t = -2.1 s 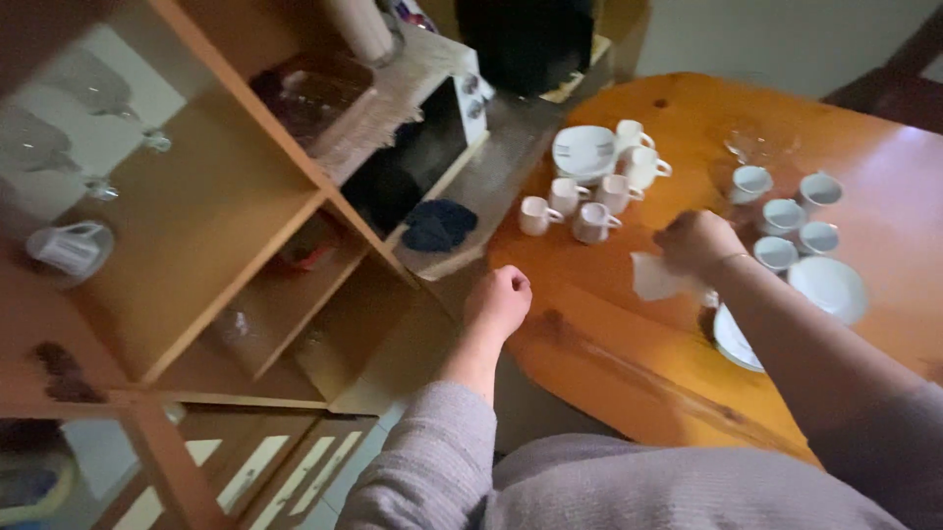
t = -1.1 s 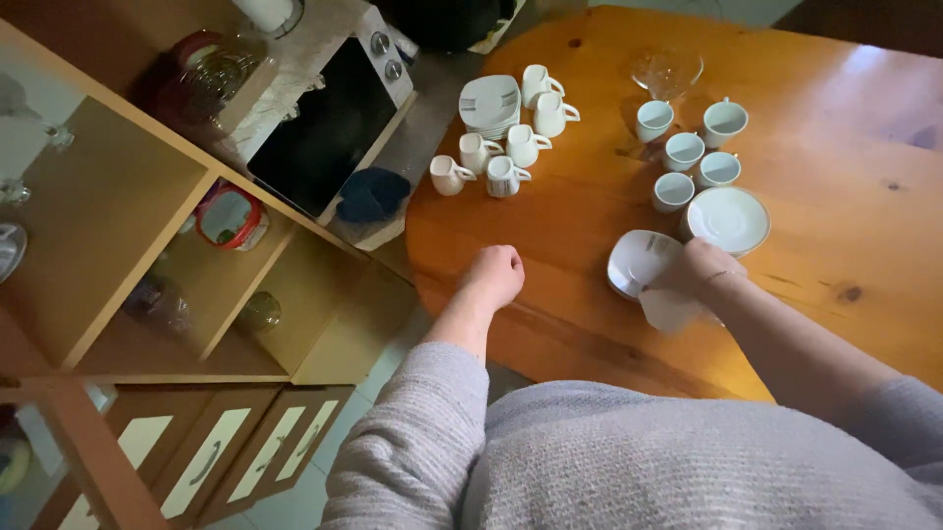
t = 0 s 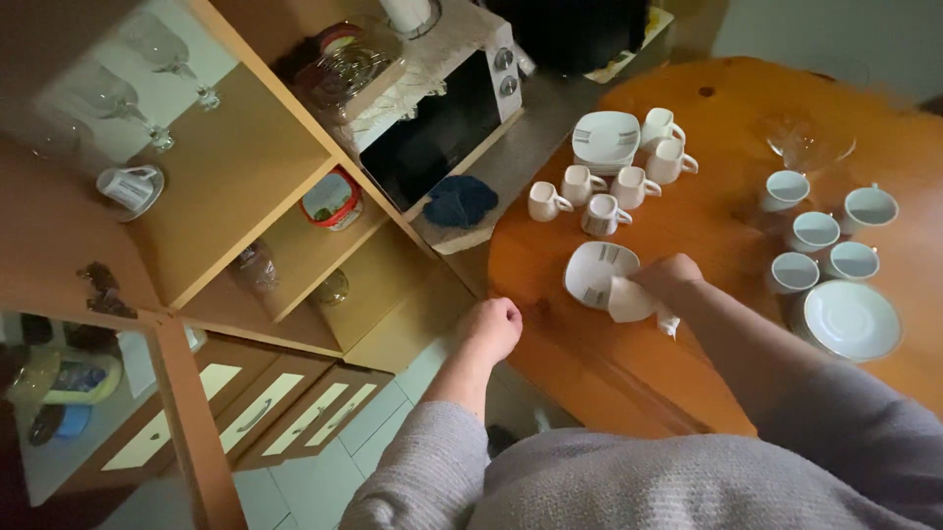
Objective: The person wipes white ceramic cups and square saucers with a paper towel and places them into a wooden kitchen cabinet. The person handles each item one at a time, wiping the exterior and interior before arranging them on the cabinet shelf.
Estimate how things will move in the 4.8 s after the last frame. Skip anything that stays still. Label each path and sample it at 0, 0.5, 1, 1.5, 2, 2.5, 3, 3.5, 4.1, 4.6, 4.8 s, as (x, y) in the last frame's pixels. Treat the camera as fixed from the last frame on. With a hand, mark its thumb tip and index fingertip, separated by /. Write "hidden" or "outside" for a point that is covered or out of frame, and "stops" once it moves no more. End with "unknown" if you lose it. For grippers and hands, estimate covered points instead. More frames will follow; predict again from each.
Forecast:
white paper towel: (634, 300) (588, 265) (455, 209) (358, 205) (349, 196) (340, 183) (306, 179) (339, 105) (400, 137) (399, 221) (380, 219)
white saucer with grey stripes: (601, 274) (517, 256) (436, 233) (344, 196) (336, 169) (325, 150) (308, 144) (332, 171) (323, 148) (338, 152) (297, 141)
left hand: (515, 317)/(518, 324) (443, 214)/(520, 220) (372, 206)/(432, 193) (297, 175)/(344, 172) (293, 157)/(339, 150) (272, 133)/(333, 128) (251, 128)/(322, 127) (289, 118)/(336, 155) (281, 119)/(331, 146) (295, 128)/(345, 149) (267, 136)/(310, 151)
right hand: (643, 295)/(650, 301) (562, 229)/(557, 225) (464, 141)/(478, 151) (370, 205)/(375, 194) (362, 193)/(370, 193) (354, 176)/(354, 169) (321, 185)/(319, 177) (360, 122)/(348, 131) (391, 121)/(379, 130) (365, 170)/(351, 159) (359, 197)/(345, 182)

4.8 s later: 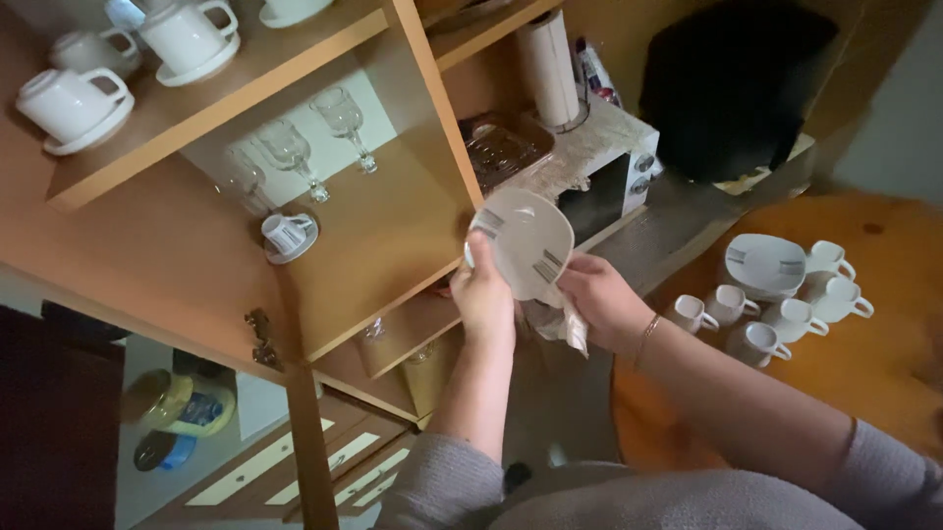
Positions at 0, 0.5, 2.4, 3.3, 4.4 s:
white paper towel: (564, 322) (552, 293) (468, 188) (760, 304) (723, 299)
white saucer with grey stripes: (522, 243) (474, 229) (360, 193) stops
white cup with grey stripes: (756, 344) (756, 344) (756, 344) (756, 344) (708, 254)
left hand: (482, 228)/(501, 241) (482, 259)/(495, 272) (373, 202)/(372, 202) (584, 239)/(582, 253) (696, 278)/(688, 283)
right hand: (549, 297)/(532, 277) (503, 237)/(529, 265) (461, 165)/(499, 165) (780, 285)/(781, 286) (728, 256)/(717, 261)

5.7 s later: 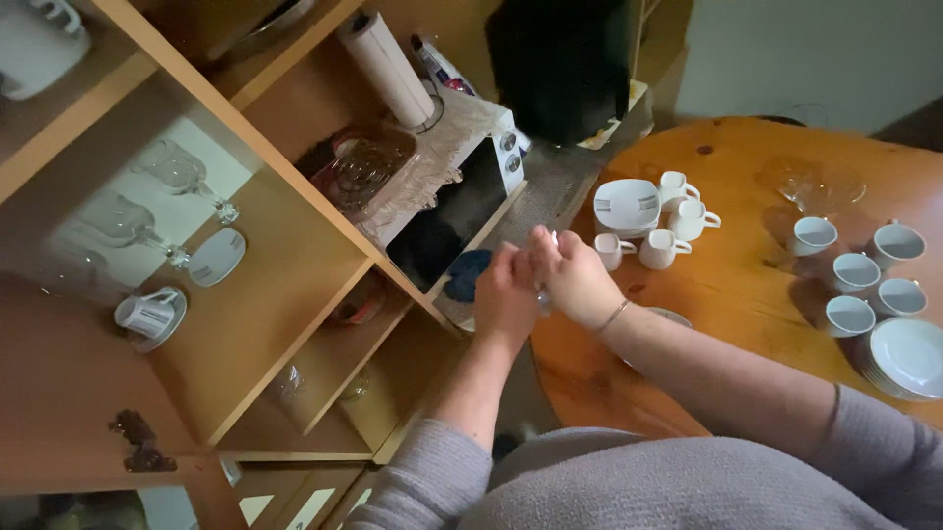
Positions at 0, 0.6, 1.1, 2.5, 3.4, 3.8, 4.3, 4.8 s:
white paper towel: (554, 240) (577, 178) (565, 216) (555, 249) (558, 240) (571, 228) (578, 251) (595, 202)
white cup with grey stripes: (541, 291) (561, 226) (545, 269) (538, 276) (534, 278) (546, 273) (552, 263) (546, 238)
left hand: (526, 255)/(525, 270) (553, 220)/(540, 197) (531, 234)/(539, 239) (522, 223)/(539, 247) (527, 231)/(539, 248) (532, 222)/(542, 254) (572, 273)/(543, 213) (558, 235)/(535, 236)
right hand: (536, 232)/(552, 264) (553, 195)/(561, 202) (548, 217)/(564, 231) (541, 245)/(562, 247) (546, 237)/(563, 242) (547, 224)/(558, 244) (571, 271)/(548, 234) (574, 199)/(569, 217)

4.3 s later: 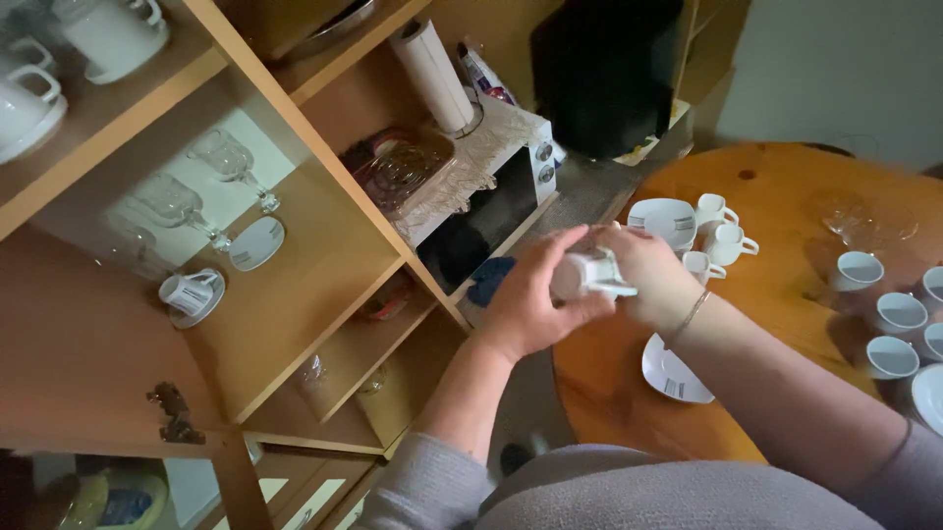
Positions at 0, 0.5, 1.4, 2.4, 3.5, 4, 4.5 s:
white paper towel: (611, 265) (633, 218) (549, 223) (557, 251) (353, 166) stops
white cup with grey stripes: (584, 275) (579, 250) (608, 247) (467, 252) (236, 217) (250, 228) (242, 219)
left hand: (608, 286)/(582, 225) (596, 247)/(570, 247) (578, 200)/(598, 232) (466, 231)/(456, 242) (209, 194)/(216, 196) (246, 208)/(253, 217) (222, 210)/(213, 205)
right hand: (602, 284)/(582, 246) (612, 213)/(606, 231) (631, 150)/(562, 201) (536, 217)/(549, 239) (334, 175)/(365, 163) (332, 175)/(361, 163) (337, 183)/(366, 165)

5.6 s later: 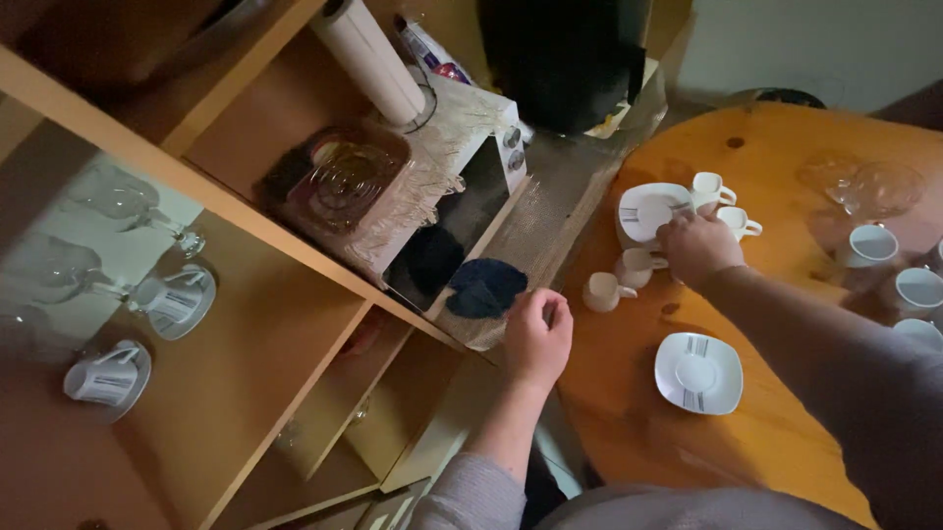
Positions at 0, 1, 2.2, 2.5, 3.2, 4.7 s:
white saucer with grey stripes: (653, 211) (711, 276) (781, 319) stops
white saucer with grey stripes: hidden (662, 214) (662, 214) (654, 211) (770, 303) (784, 394)
left hand: (558, 304)/(560, 303) (599, 305)/(602, 305) (618, 299)/(617, 300) (588, 305)/(588, 304) (608, 309)/(610, 308) (597, 288)/(597, 288)
right hand: (675, 244)/(673, 246) (725, 316)/(736, 304) (700, 283)/(707, 282) (677, 247)/(677, 249) (778, 342)/(789, 336) (737, 243)/(745, 256)

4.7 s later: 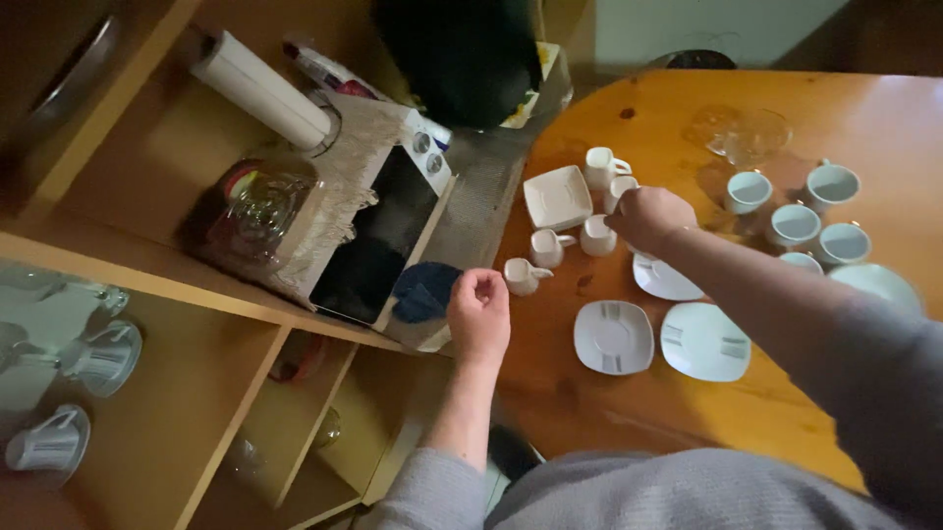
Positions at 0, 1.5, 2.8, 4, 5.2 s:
white paper towel: hidden (548, 265) (402, 304) (435, 289) (280, 418)
plain white square saucer: (557, 197) (469, 269) (410, 282) (414, 305) (222, 430)
left hand: (496, 281)/(496, 281) (373, 268)/(442, 238) (322, 291)/(389, 282) (337, 327)/(358, 329) (151, 443)/(160, 457)
right hand: (625, 215)/(635, 225) (536, 254)/(531, 245) (407, 343)/(390, 324) (399, 273)/(386, 284) (242, 412)/(251, 419)

